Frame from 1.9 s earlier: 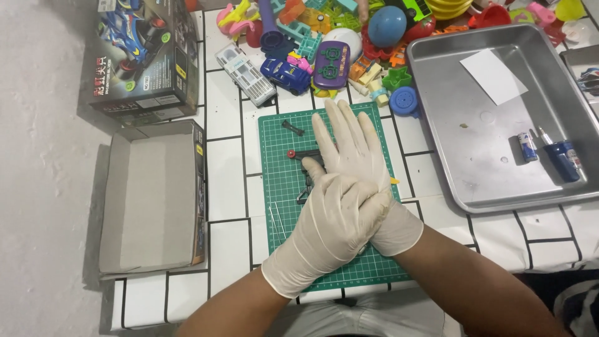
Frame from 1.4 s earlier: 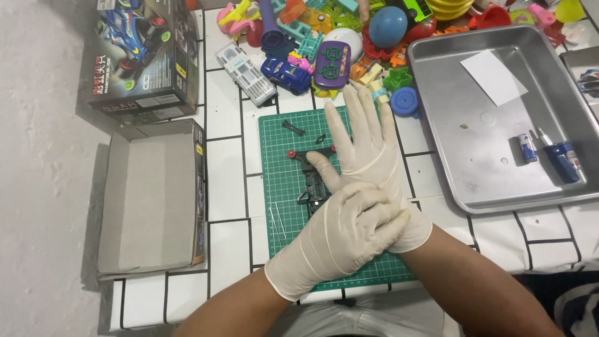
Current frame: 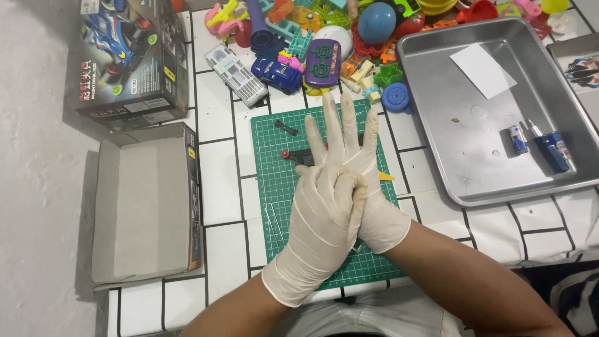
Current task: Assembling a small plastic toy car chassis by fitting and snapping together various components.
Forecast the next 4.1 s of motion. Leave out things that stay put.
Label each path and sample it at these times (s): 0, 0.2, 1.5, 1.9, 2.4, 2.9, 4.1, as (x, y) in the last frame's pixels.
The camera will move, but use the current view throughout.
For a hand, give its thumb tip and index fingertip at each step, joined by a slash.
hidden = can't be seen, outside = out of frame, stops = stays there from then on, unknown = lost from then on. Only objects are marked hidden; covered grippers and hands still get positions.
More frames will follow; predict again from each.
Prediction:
left hand: (359, 182)/(354, 189) (356, 206)/(332, 150) (318, 246)/(317, 133) (311, 245)/(295, 155) (324, 264)/(325, 181) (348, 247)/(336, 169) (334, 156)/(334, 114)
right hand: (296, 171)/(305, 116) (306, 140)/(328, 91) (297, 189)/(300, 194) (311, 189)/(302, 165) (314, 183)/(325, 188) (316, 193)/(326, 191) (309, 173)/(312, 175)

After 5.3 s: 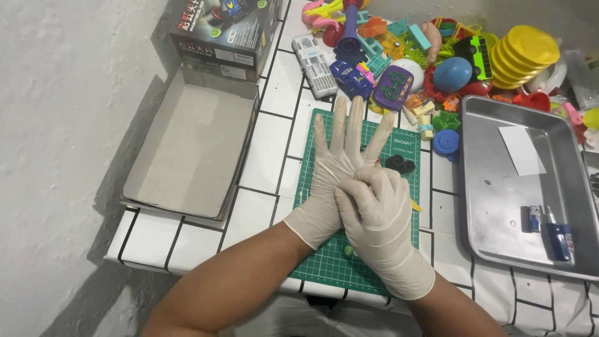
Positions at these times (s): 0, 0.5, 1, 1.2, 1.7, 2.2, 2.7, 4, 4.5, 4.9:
left hand: (370, 148)/(397, 114) (373, 152)/(395, 114) (371, 139)/(335, 82) (280, 93)/(300, 58) (290, 83)/(338, 45) (350, 70)/(331, 3) (281, 103)/(380, 30) (330, 150)/(436, 91) (332, 134)/(361, 119) (342, 132)/(330, 161)
right hand: (342, 185)/(345, 184) (329, 202)/(333, 201) (322, 224)/(310, 220) (320, 218)/(338, 206) (341, 234)/(342, 231) (335, 273)/(332, 274) (347, 244)/(350, 236) (347, 245)/(353, 241) (465, 188)/(506, 143) (483, 159)/(450, 157)

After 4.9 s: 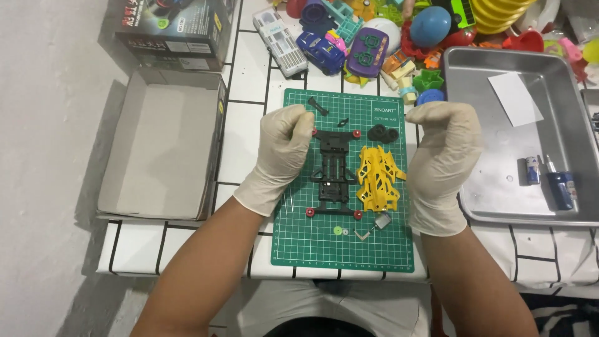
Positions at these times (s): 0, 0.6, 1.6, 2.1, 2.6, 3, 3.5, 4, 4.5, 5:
small silver motor with blue cap: (382, 221) (382, 221) (374, 226) (359, 125) (356, 135) (347, 137) (336, 127) (334, 126) (345, 133) (356, 138)
left hand: (310, 110)/(303, 142) (319, 117)/(314, 133) (338, 139)/(340, 132) (347, 148)/(350, 116) (358, 149)/(358, 123) (351, 141)/(351, 128) (339, 133)/(340, 117) (332, 132)/(342, 114) (341, 142)/(343, 94) (354, 148)/(350, 96)
right hand: (461, 117)/(427, 119) (399, 129)/(384, 139) (378, 226)/(379, 214) (359, 131)/(367, 117) (360, 145)/(364, 129) (358, 147)/(349, 128) (389, 135)/(385, 154) (371, 152)/(384, 172) (359, 148)/(369, 133) (352, 153)/(367, 131)

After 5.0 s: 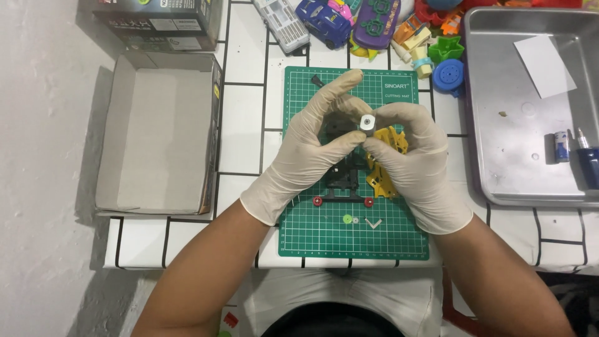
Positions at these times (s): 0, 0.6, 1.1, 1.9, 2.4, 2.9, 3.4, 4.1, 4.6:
small silver motor with blue cap: (367, 123) (370, 124) (376, 122) (363, 217) (361, 218) (358, 223) (357, 223) hidden hidden
left hand: (365, 134)/(360, 74) (368, 136)/(374, 112) (362, 132)/(375, 117) (353, 146)/(364, 133) (352, 154)/(363, 149) (355, 234)/(352, 201) (357, 230)/(357, 201) (356, 218)/(347, 213) (363, 223)/(355, 209)
right hand: (363, 139)/(379, 113) (367, 132)/(381, 108) (378, 126)/(380, 116) (364, 223)/(368, 211) (361, 223)/(368, 211) (357, 229)/(364, 219) (358, 225)/(364, 221) (358, 217)/(371, 219) (357, 217)/(371, 213)

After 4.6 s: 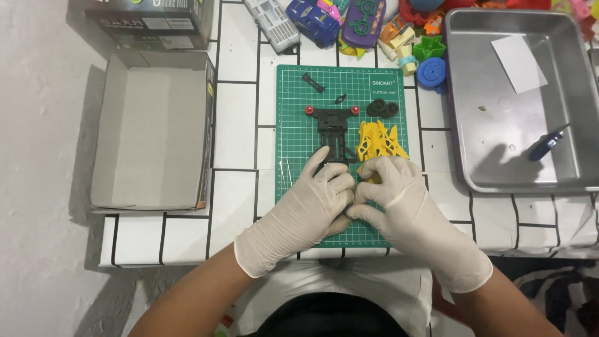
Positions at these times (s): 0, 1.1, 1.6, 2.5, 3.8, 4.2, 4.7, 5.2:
small silver motor with blue cap: hidden (336, 87) (342, 100) (333, 96) (294, 84) (298, 82) hidden hidden
tiny pale pinion gear: hidden (349, 96) (357, 106) (347, 101) hidden hidden hidden hidden
bent metal contact strip: (366, 215) (366, 215) (366, 215) (366, 215) (366, 215) (366, 215) (382, 179) (358, 108)
left hand: (355, 213)/(346, 201) (348, 88)/(349, 84) (358, 106)/(353, 96) (349, 97)/(341, 94) (304, 82)/(293, 83) (308, 79)/(289, 78) (339, 98)/(331, 87) (354, 118)/(353, 108)
right hand: (349, 208)/(362, 205) (356, 108)/(357, 96) (357, 106)/(359, 102) (370, 106)/(354, 94) (398, 132)/(385, 126) (387, 215)/(387, 204) (389, 172)/(390, 174) (367, 110)/(368, 113)

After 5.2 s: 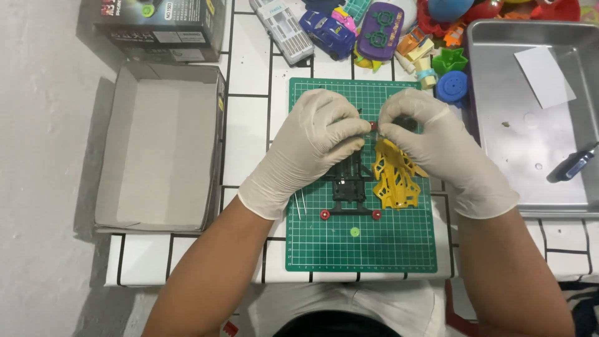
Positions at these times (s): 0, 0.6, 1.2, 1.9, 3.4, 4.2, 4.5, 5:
bent metal contact strip: (373, 127) (377, 135) (369, 128) hidden hidden hidden (353, 184) (353, 184)
left hand: (368, 137)/(368, 127) (372, 133)/(371, 133) (364, 124)/(359, 130) (347, 137)/(353, 115) (346, 146)/(347, 133) stops
right hand: (382, 127)/(383, 131) (384, 133)/(382, 137) (375, 130)/(375, 126) (376, 150)/(375, 151) (359, 174)/(362, 182) (354, 181)/(352, 173) (369, 170)/(360, 169) (371, 171)/(360, 172)

